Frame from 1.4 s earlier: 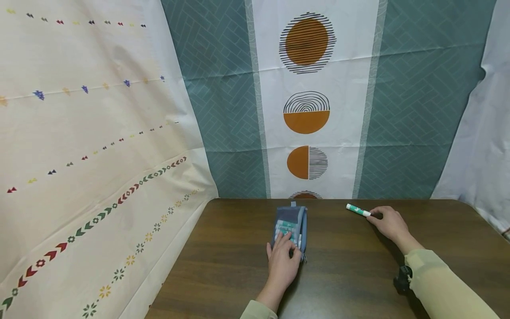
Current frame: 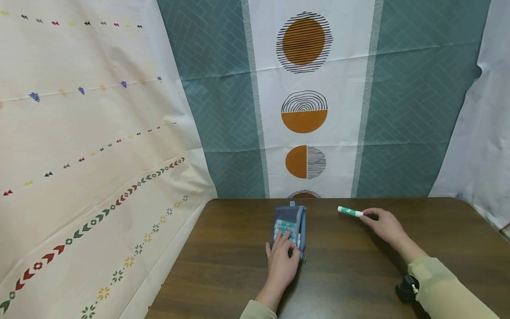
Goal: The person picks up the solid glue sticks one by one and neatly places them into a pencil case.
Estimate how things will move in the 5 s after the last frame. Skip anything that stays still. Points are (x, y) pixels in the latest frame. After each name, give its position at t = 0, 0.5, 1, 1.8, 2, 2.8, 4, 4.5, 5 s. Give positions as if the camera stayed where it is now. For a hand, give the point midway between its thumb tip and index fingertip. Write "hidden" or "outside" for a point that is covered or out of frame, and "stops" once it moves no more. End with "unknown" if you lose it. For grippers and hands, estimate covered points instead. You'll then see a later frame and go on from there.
green and white glue stick: (351, 212) (338, 214) (324, 217) (306, 219) (303, 220) (296, 220) (291, 221) hidden hidden
right hand: (361, 217) (348, 219) (333, 221) (314, 222) (312, 222) (304, 222) stops

